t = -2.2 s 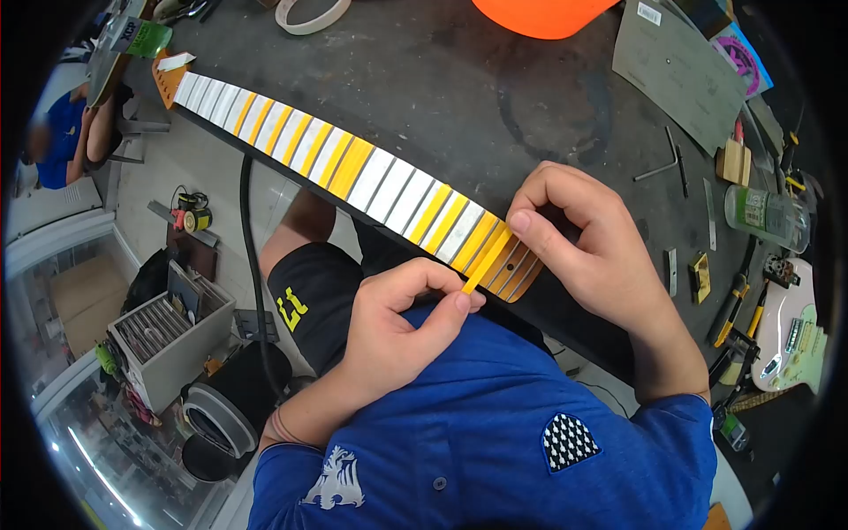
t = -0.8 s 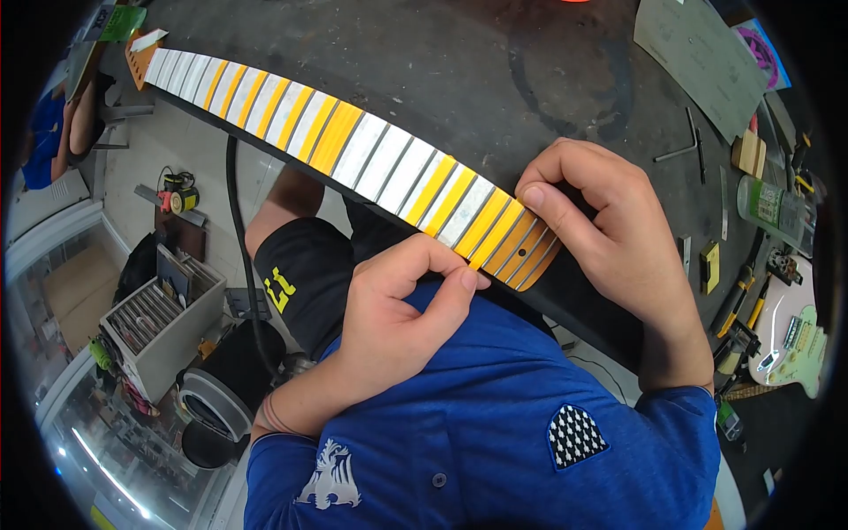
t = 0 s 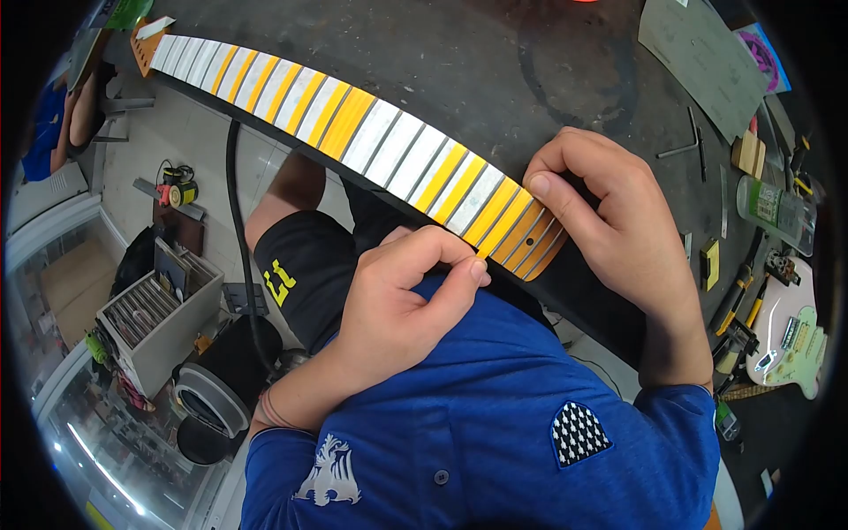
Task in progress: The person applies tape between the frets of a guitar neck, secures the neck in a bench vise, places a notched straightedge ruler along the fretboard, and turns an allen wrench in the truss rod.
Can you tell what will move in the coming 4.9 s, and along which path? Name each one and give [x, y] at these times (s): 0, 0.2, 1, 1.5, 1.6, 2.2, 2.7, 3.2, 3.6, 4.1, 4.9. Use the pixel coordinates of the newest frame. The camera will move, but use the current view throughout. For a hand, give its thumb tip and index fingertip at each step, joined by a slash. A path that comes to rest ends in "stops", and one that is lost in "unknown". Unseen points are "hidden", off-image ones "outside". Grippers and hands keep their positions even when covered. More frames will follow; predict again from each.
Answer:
roll of narrow yellow masking tape: hidden hidden hidden hidden hidden hidden [416, 312] [439, 340] [462, 367] hidden hidden
left hand: [468, 264]/[469, 272] [467, 263]/[468, 267] [471, 262]/[472, 267] [478, 261]/[474, 263] [479, 259]/[475, 262] [474, 255]/[466, 257] [434, 247]/[439, 245] [481, 355]/[492, 348] [493, 369]/[516, 324] [484, 290]/[479, 297] [487, 267]/[488, 275]
right hand: [538, 180]/[545, 185] [538, 178]/[545, 184] [537, 179]/[546, 182] [529, 180]/[537, 182] [533, 176]/[544, 172] [492, 256]/[498, 197] [512, 267]/[535, 227] [480, 375]/[486, 349] [501, 352]/[506, 349] [556, 209]/[572, 210] [553, 193]/[569, 191]

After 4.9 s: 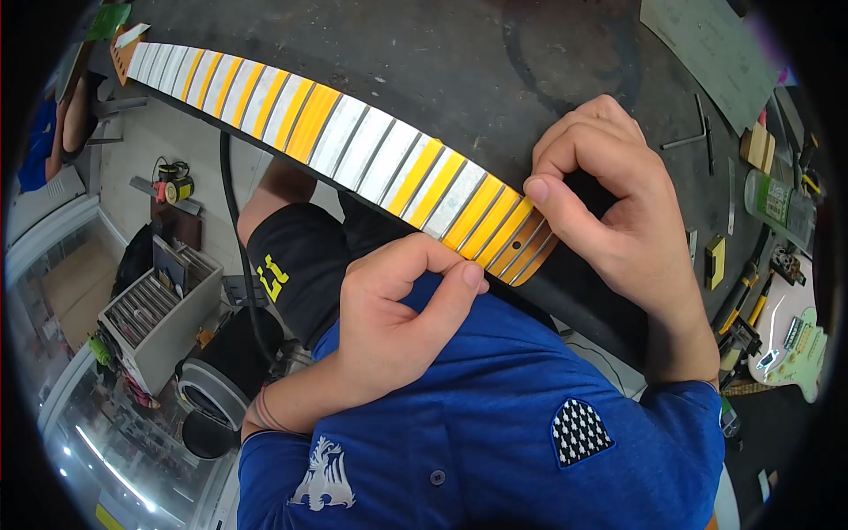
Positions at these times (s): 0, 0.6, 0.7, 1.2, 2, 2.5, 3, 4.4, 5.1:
left hand: [469, 271]/[472, 279] [464, 273]/[467, 281] [462, 272]/[465, 279] [468, 279]/[468, 286] [462, 272]/[466, 281] [470, 270]/[469, 275] [464, 267]/[460, 269] [458, 364]/[503, 348] [472, 282]/[473, 285]
right hand: [542, 191]/[561, 188] [540, 192]/[561, 190] [540, 192]/[561, 190] [540, 192]/[561, 190] [538, 190]/[561, 188] [534, 190]/[558, 181] [513, 237]/[531, 207] [477, 380]/[481, 359] [544, 191]/[552, 198]

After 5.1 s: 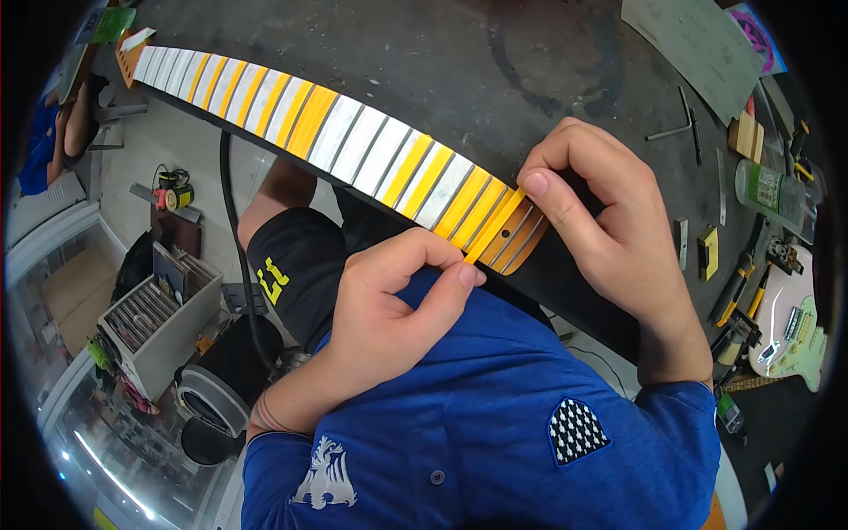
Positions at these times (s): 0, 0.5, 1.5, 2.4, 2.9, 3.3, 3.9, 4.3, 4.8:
roll of narrow yellow masking tape: hidden hidden hidden hidden [430, 326] [427, 328] [403, 307] [401, 304] [431, 314]
left hand: [465, 271]/[466, 274] [468, 267]/[465, 278] [466, 271]/[461, 279] [466, 260]/[465, 263] [457, 262]/[463, 261] [449, 261]/[446, 268] [411, 236]/[417, 239] [413, 237]/[418, 239] [472, 354]/[492, 336]
right hand: [530, 178]/[539, 187] [526, 176]/[535, 185] [526, 177]/[533, 183] [523, 183]/[536, 178] [476, 256]/[510, 196] [470, 240]/[506, 189] [504, 258]/[499, 262] [566, 197]/[542, 182] [476, 379]/[487, 331]

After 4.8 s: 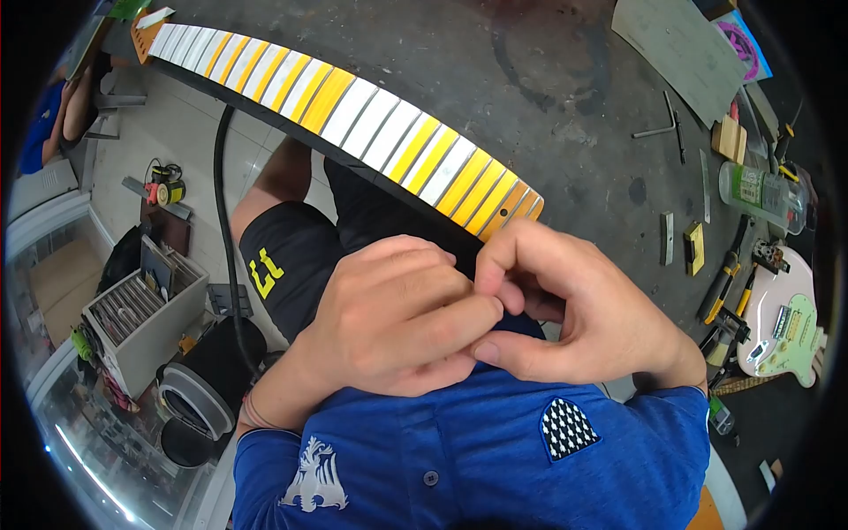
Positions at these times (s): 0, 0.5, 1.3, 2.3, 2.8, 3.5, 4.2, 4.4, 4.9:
roll of narrow yellow masking tape: [431, 292] [460, 302] [456, 310] [453, 311] [452, 311] [444, 311] [451, 314] [443, 321] [443, 327]
left hand: [473, 330]/[497, 301] [480, 307]/[473, 279] [477, 250]/[481, 265] unknown
right hand: [481, 347]/[491, 297] [546, 198]/[561, 208] [531, 169]/[545, 179] [532, 171]/[545, 178] [530, 171]/[544, 178] [530, 176]/[542, 175] [489, 242]/[511, 177] [485, 235]/[508, 175] [456, 347]/[464, 314]

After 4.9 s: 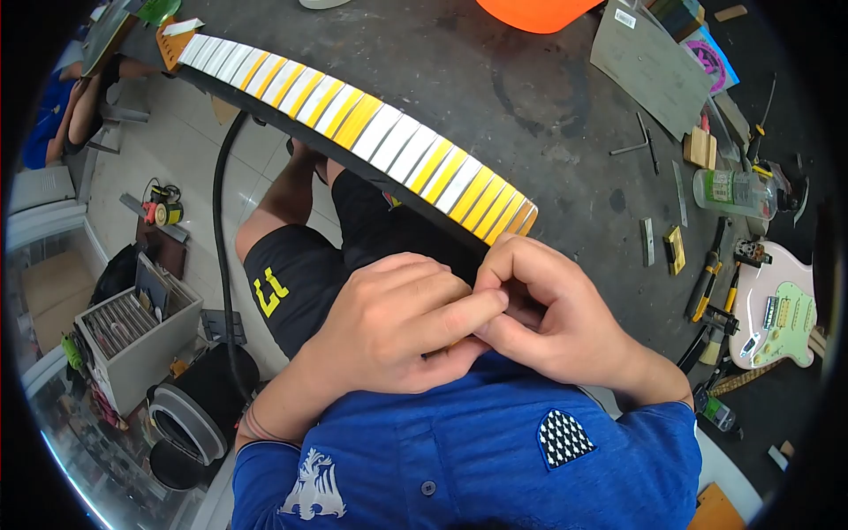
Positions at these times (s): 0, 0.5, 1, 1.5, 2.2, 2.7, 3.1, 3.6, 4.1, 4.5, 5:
roll of narrow yellow masking tape: [455, 324] [458, 327] [465, 310] [465, 311] [465, 310] [460, 311] [455, 306] [454, 306] [439, 325] [455, 341] hidden
left hand: [464, 335]/[500, 295] [484, 274]/[477, 275] [488, 256]/[488, 257] [486, 257]/[489, 258] [489, 257]/[487, 258] [481, 258]/[482, 259] [484, 252]/[482, 253] [476, 252]/[478, 250] [465, 278]/[466, 272] [474, 324]/[503, 284] [496, 267]/[495, 275]
right hand: [473, 329]/[478, 300] [526, 190]/[531, 198] [528, 186]/[533, 189] [526, 186]/[533, 190] [526, 184]/[531, 190] [527, 184]/[531, 187] [527, 181]/[529, 179] [489, 243]/[518, 228] [497, 241]/[516, 215] [488, 313]/[491, 291] [540, 193]/[541, 198]

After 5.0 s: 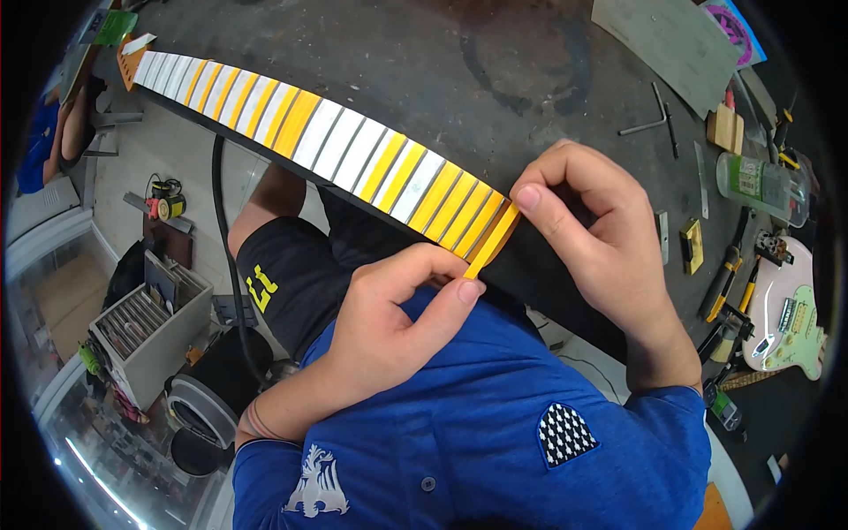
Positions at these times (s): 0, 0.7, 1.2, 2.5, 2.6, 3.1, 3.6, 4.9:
roll of narrow yellow masking tape: hidden hidden hidden [433, 335] [434, 334] [435, 325] [434, 319] [394, 318]
left hand: [464, 285]/[468, 289] [464, 272]/[471, 278] [464, 272]/[470, 276] [458, 272]/[463, 273] [458, 272]/[463, 274] [460, 265]/[466, 269] [463, 268]/[468, 268] [402, 266]/[406, 265]
right hand: [519, 195]/[522, 199] [516, 190]/[525, 196] [515, 191]/[527, 194] [510, 182]/[511, 199] [509, 183]/[511, 202] [505, 184]/[523, 209] [504, 217]/[522, 213] [488, 284]/[480, 273]

